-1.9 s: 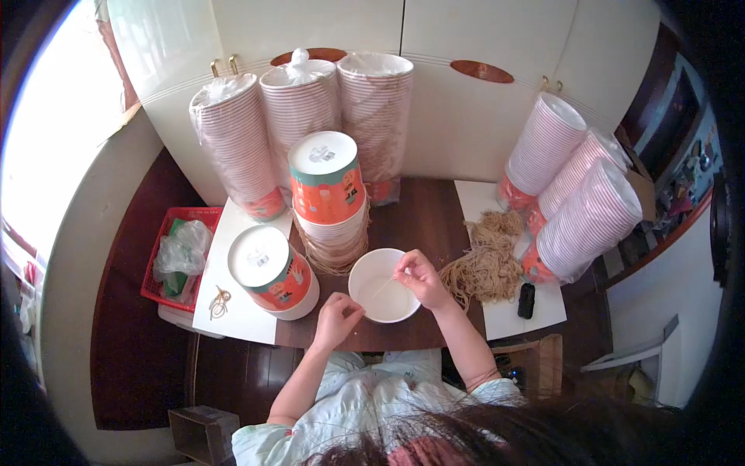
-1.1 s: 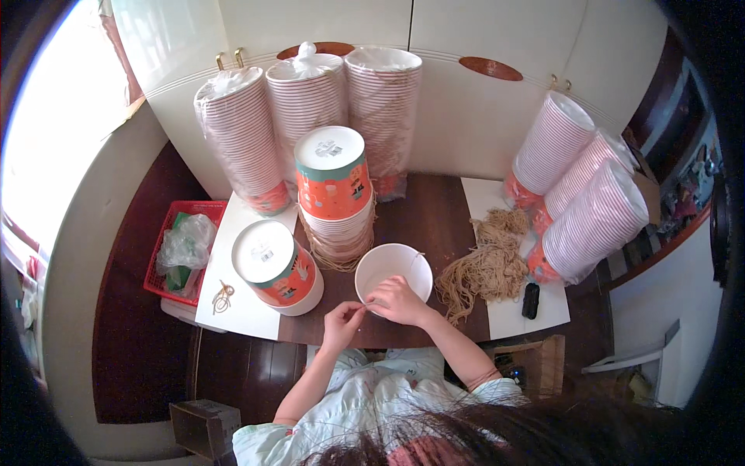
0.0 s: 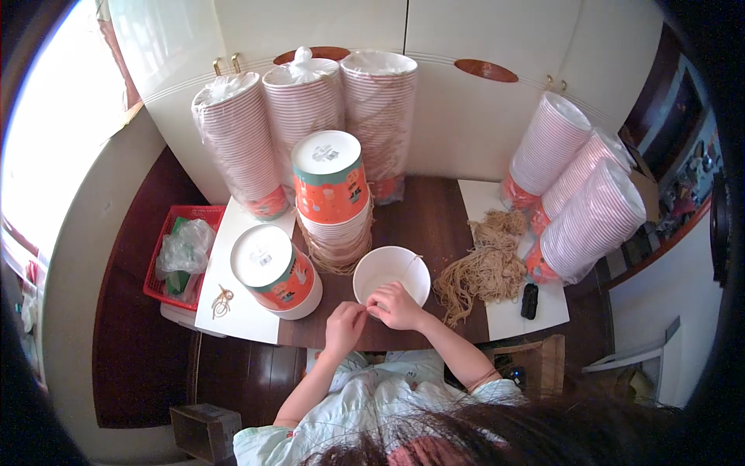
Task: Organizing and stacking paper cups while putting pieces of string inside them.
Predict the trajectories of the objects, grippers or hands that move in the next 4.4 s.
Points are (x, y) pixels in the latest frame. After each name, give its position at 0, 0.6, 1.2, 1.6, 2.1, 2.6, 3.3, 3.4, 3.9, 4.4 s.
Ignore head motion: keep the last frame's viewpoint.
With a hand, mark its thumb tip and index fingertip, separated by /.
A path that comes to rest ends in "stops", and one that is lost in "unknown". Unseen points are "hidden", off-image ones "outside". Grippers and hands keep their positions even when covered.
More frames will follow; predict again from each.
orange and teal paper cup: (391, 278) (390, 280) (336, 142) (335, 146) (335, 173) stops
orange and teal paper cup: (271, 268) (271, 268) (271, 268) (271, 268) (271, 268) (279, 265) (263, 254) (264, 253) (243, 254) (347, 271)
orange and teal paper cup: hidden hidden hidden hidden hidden hidden hidden hidden (309, 251) (398, 286)
left hand: (364, 312)/(362, 308) (367, 303)/(361, 305) (299, 190)/(292, 191) (287, 173)/(286, 171) (329, 181)/(326, 159) (293, 268)/(272, 248) (249, 275)/(245, 269) (249, 275)/(245, 270) (216, 315)/(204, 317) (333, 310)/(327, 305)
right hand: (370, 310)/(374, 307) (372, 328)/(370, 320) (351, 286)/(348, 279) (330, 245)/(326, 234) (339, 284)/(333, 268) (369, 334)/(371, 320) (366, 336)/(367, 322) (366, 336)/(367, 322) (364, 332)/(366, 318) (410, 293)/(399, 289)

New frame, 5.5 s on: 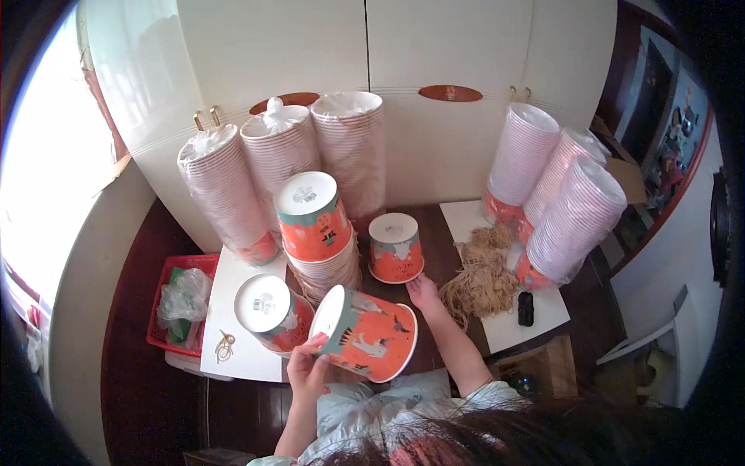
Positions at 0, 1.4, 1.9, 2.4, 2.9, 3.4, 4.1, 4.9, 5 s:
orange and teal paper cup: (363, 334) (389, 338) (396, 337) (413, 342) (413, 341) (412, 341) (412, 339) (403, 339) (401, 340)
piece of twine: hidden (435, 312) (414, 296) (409, 312) (380, 339) (379, 339) (376, 344) (359, 352) (358, 353)
left hand: (325, 355)/(319, 350) (346, 350)/(341, 338) (359, 338)/(356, 319) (384, 363)/(370, 342) (383, 362)/(373, 344) (382, 363)/(373, 345) (371, 353)/(372, 348) (327, 359)/(329, 360) (329, 351)/(330, 353)
right hand: (420, 271)/(414, 268) (434, 313)/(434, 313) (422, 292)/(420, 286) (384, 338)/(383, 333) (383, 344)/(382, 339) (381, 343)/(382, 338) (379, 343)/(381, 339) (377, 332)/(376, 328) (374, 335)/(372, 331)

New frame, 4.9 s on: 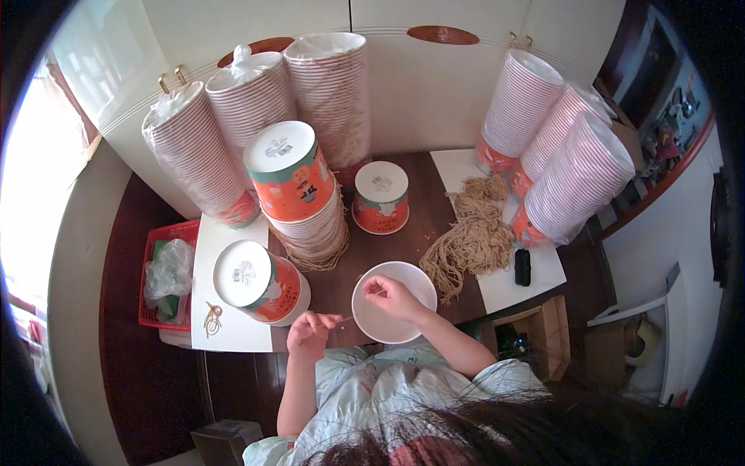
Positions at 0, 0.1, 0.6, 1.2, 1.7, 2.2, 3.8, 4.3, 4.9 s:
piece of twine: (348, 318) (347, 320) (356, 298) (352, 298) stops
left hand: (315, 330)/(317, 330) (316, 321)/(317, 323) (356, 306)/(356, 299) (348, 300)/(349, 299) (344, 303)/(340, 300) (348, 300)/(344, 286) (345, 309)/(343, 305) (350, 307)/(348, 302) (347, 308)/(342, 292)
right hand: (367, 295)/(365, 290) (364, 298)/(362, 293) (362, 299)/(352, 287) (361, 296)/(358, 288) (353, 310)/(356, 301) (350, 304)/(354, 291) (354, 304)/(356, 293) (355, 303)/(356, 292) (354, 305)/(351, 298)

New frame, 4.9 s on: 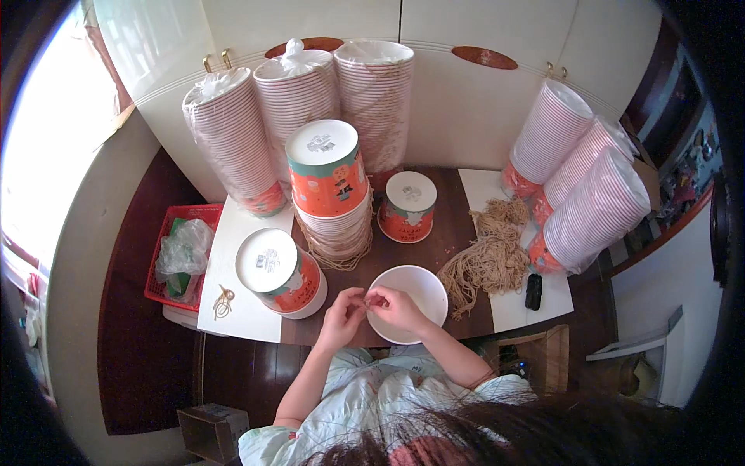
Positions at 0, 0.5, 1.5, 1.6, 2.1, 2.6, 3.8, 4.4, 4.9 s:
orange and teal paper cup: (407, 303) (405, 304) (400, 306) (402, 306) (402, 305) (403, 304) (395, 300) (394, 302) (389, 303)
piece of twine: (365, 303) (364, 307) (421, 292) (423, 291) (370, 311) (425, 296) (419, 294) stops
left hand: (362, 308)/(360, 293) (360, 309)/(359, 294) (357, 311)/(356, 299) (358, 311)/(357, 300) (360, 311)/(359, 302) (359, 313)/(359, 301) (359, 320)/(356, 315) stops
right hand: (370, 306)/(368, 300) (372, 310)/(370, 303) (459, 277)/(456, 273) (466, 282)/(465, 276) (369, 318)/(371, 305) (371, 311)/(374, 306) (368, 314)/(369, 309) stops

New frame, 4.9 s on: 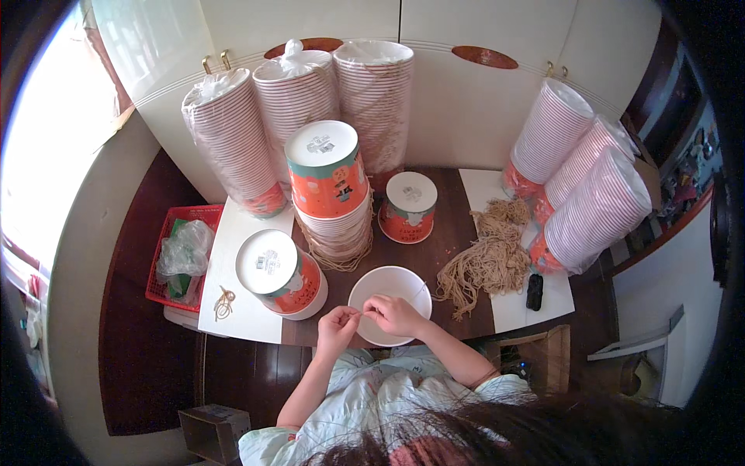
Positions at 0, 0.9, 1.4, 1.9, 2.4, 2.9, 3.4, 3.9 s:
piece of twine: (416, 296) (418, 300) (418, 296) (417, 299) (351, 317) (348, 319) (366, 316) (453, 301)
left hand: (358, 314)/(358, 313) (361, 314)/(362, 315) (359, 316)/(358, 310) (354, 316)/(350, 313) (351, 322)/(348, 316) (344, 323)/(342, 321) (345, 323)/(345, 321) (346, 313)/(347, 309)
right hand: (367, 314)/(370, 309) (368, 316)/(370, 316) (368, 309)/(368, 307) (358, 309)/(354, 297) (356, 318)/(353, 307) (355, 319)/(353, 308) (384, 311)/(383, 305) (501, 308)/(493, 299)

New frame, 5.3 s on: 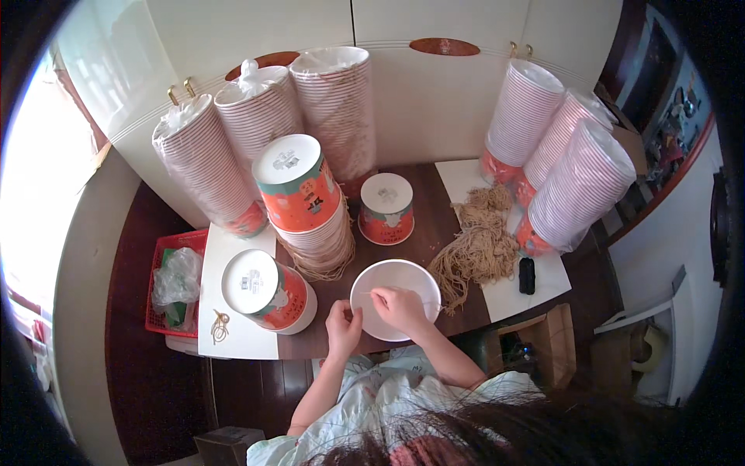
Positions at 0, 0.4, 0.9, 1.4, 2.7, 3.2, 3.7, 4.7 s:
piece of twine: (427, 303) (429, 304) (366, 298) (426, 297) (369, 311) (365, 312) (359, 315) (415, 295)
left hand: (359, 308)/(355, 306) (361, 308)/(356, 307) (364, 310)/(359, 309) (368, 322)/(364, 321) (366, 317)/(367, 311) (360, 315)/(360, 314) (355, 315)/(353, 314) (351, 324)/(349, 318)
right hand: (374, 296)/(375, 296) (373, 296)/(374, 296) (373, 298)/(374, 298) (371, 312)/(371, 310) (377, 309)/(372, 306) (373, 313)/(372, 309) (365, 320)/(367, 316) (363, 317)/(364, 314)

